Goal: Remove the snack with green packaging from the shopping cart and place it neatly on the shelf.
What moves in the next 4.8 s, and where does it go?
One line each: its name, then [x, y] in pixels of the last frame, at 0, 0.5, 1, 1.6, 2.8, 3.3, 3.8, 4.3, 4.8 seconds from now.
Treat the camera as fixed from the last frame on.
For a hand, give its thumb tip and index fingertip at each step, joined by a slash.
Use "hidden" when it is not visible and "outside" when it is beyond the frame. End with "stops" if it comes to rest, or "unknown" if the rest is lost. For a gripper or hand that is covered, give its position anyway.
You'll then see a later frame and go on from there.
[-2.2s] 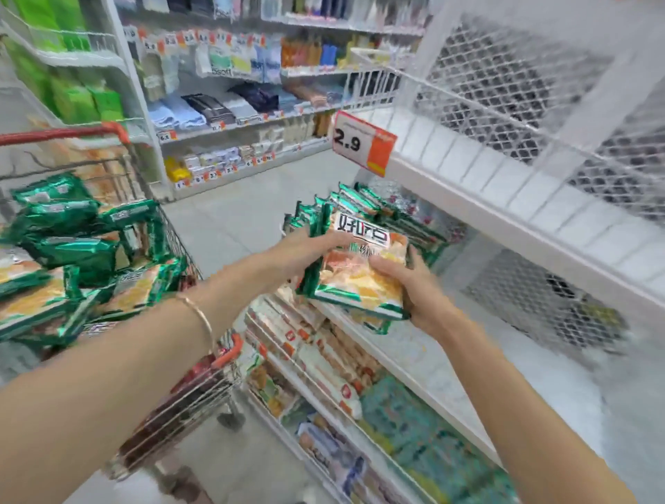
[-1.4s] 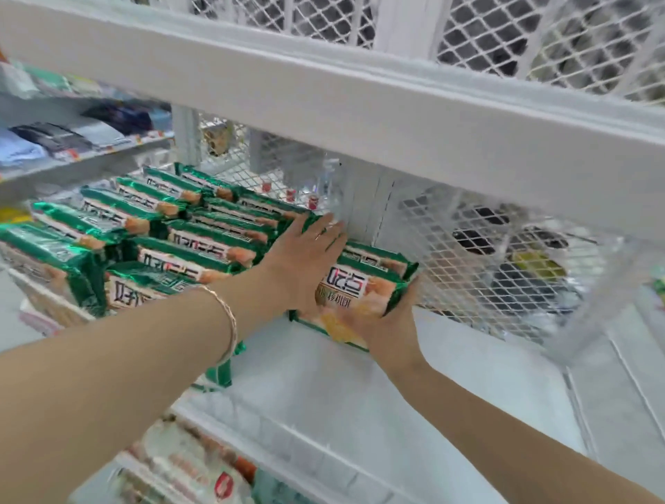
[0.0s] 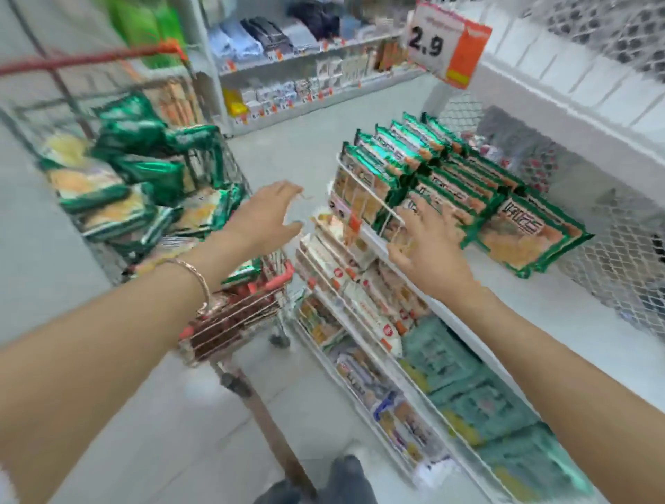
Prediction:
green cracker pack: [166, 255] [166, 255] [159, 246] [141, 256] [323, 223] [539, 252] [528, 235] [533, 231] [544, 233]
green cracker pack: [203, 211] [203, 211] [198, 211] [211, 238] [334, 208] [536, 266] [489, 261] [487, 254] [508, 256]
left hand: [301, 223]/[297, 188] [127, 237]/[115, 224] [128, 222]/[130, 216] [133, 246]/[124, 250] [303, 167]/[314, 195] unknown
right hand: [390, 245]/[399, 209] [221, 245]/[228, 218] [208, 215]/[224, 219] [213, 236]/[238, 244] [357, 185]/[342, 213] [581, 256]/[575, 257] [484, 266]/[524, 256] [493, 295]/[506, 247] [448, 246]/[451, 206]

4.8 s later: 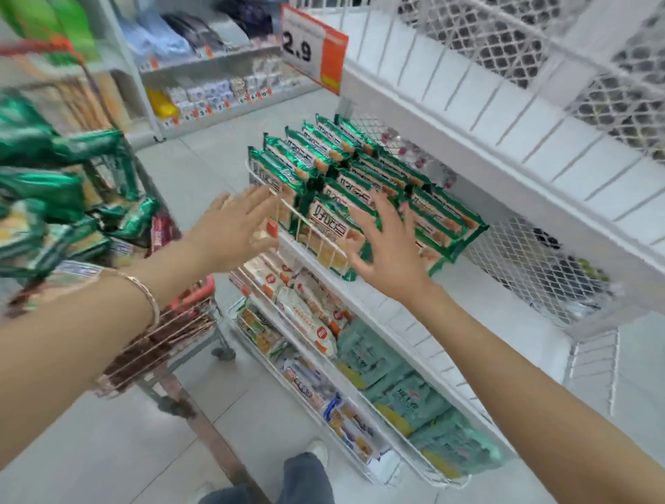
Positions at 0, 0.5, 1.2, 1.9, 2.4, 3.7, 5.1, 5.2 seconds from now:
green cracker pack: hidden [26, 291] [48, 277] outside [2, 257] [433, 244] [412, 262] [421, 261]
green cracker pack: [142, 284] [142, 284] [139, 270] [94, 286] stops
green cracker pack: [135, 218] [135, 218] [135, 218] [132, 216] [99, 187] [437, 255] [398, 285] [403, 286]
left hand: [280, 238]/[279, 191] outside [6, 269]/[7, 265] outside/[1, 264] outside [449, 263]/[405, 219] [401, 268]/[389, 221] [396, 269]/[387, 223]
right hand: [349, 248]/[349, 209] [121, 299]/[114, 263] [145, 260]/[155, 252] [108, 210]/[150, 222] [111, 179]/[112, 173] [435, 261]/[471, 244] [434, 271]/[447, 269] [425, 286]/[440, 246]

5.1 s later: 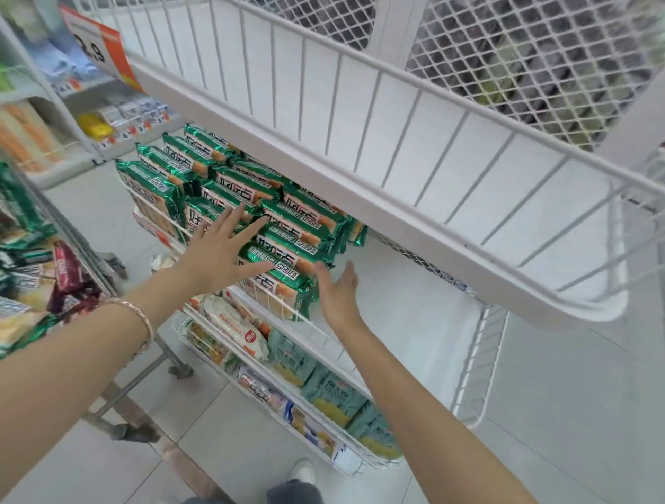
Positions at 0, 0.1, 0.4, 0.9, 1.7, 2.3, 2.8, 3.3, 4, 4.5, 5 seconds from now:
green cracker pack: [286, 255] [284, 253] [278, 253] [262, 264] hidden hidden hidden hidden hidden hidden hidden
green cracker pack: [279, 281] [274, 281] [267, 278] stops
green cracker pack: outside outside outside outside outside outside outside outside outside [180, 309] [398, 300]
green cracker pack: outside outside outside outside outside outside outside outside outside [201, 274] [388, 313]
left hand: [271, 263]/[266, 216] [265, 264]/[260, 219] [261, 258]/[259, 219] [36, 312]/[25, 277] outside outside outside outside outside [161, 280]/[212, 267] [369, 305]/[378, 254]
right hand: [309, 261]/[339, 256] [289, 278]/[306, 235] [278, 282]/[276, 247] [122, 325]/[111, 276] outside outside outside outside outside [222, 259]/[261, 251] [381, 319]/[424, 293]

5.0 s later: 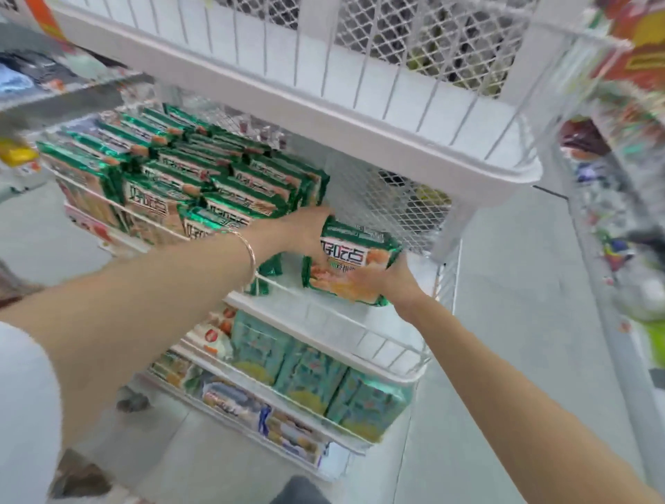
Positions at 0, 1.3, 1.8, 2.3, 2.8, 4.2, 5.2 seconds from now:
green cracker pack: [355, 249] [344, 200] [293, 190] stops
green cracker pack: [348, 266] [332, 220] [290, 211] stops
green cracker pack: outside outside outside outside outside outside [112, 227]
green cracker pack: outside outside outside outside outside outside [136, 209]
left hand: [330, 266]/[333, 220] [313, 228]/[331, 172] [50, 227]/[32, 187] outside outside outside [58, 156]/[74, 173]
right hand: [342, 273]/[381, 250] [337, 253]/[331, 222] [145, 202]/[148, 168] outside outside outside [119, 166]/[195, 208]

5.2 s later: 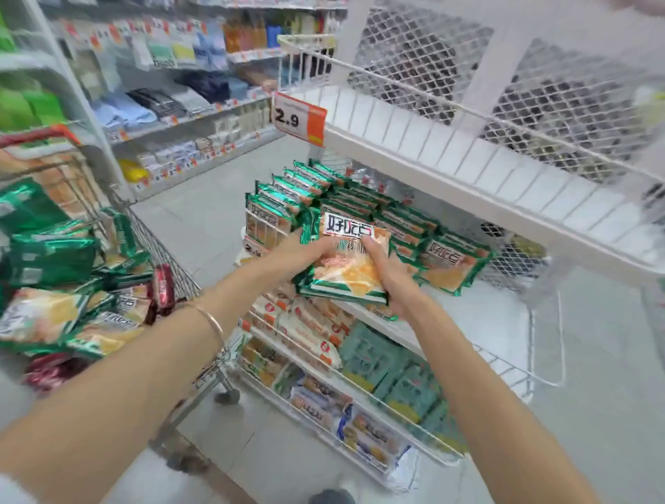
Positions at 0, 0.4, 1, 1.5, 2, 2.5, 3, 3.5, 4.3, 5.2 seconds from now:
green cracker pack: [104, 335] [104, 335] [104, 335] [104, 335] [104, 335] [104, 335] [104, 335] [122, 341] outside outside
green cracker pack: [341, 270] [485, 274] [457, 272] [451, 269] [460, 269] hidden hidden hidden hidden hidden
green cracker pack: [348, 257] [474, 287] [437, 291] [429, 288] [439, 287] stops
green cracker pack: [50, 260] [50, 260] [50, 260] [50, 260] [50, 260] [50, 260] [50, 260] [50, 260] [8, 245] outside
left hand: [347, 232]/[313, 231] [474, 294]/[449, 250] [431, 300]/[427, 241] [425, 292]/[428, 240] [361, 270]/[344, 243] [102, 363]/[73, 357] [60, 339]/[44, 341] [124, 339]/[102, 349] outside outside
right hand: [363, 234]/[365, 253] [491, 273]/[496, 271] [458, 273]/[442, 292] [449, 312]/[441, 284] [405, 279]/[399, 264] [209, 328]/[201, 308] [152, 294]/[142, 287] [151, 262]/[144, 263] [43, 256]/[17, 243] [47, 249]/[63, 266]

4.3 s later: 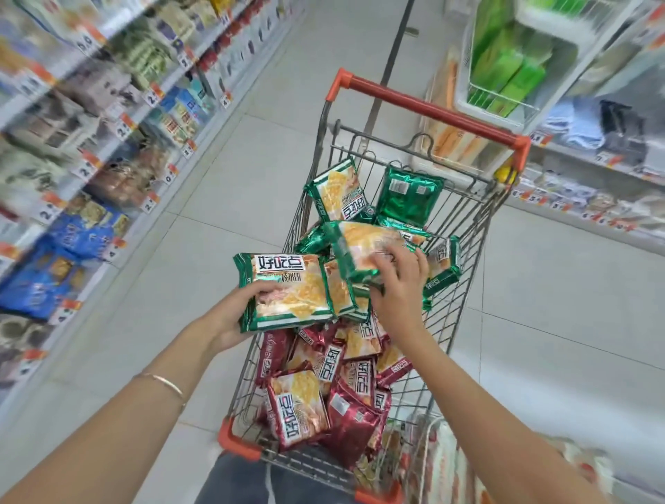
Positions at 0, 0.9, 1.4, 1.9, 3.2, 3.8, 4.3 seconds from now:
green cracker pack: [285, 290] [271, 313] outside outside hidden hidden hidden
green cracker pack: [369, 249] [325, 303] outside hidden outside hidden hidden
left hand: [279, 289]/[286, 294] [293, 287]/[298, 285] outside unknown
right hand: [376, 276]/[375, 254] [378, 323]/[371, 322] outside/[453, 482] unknown

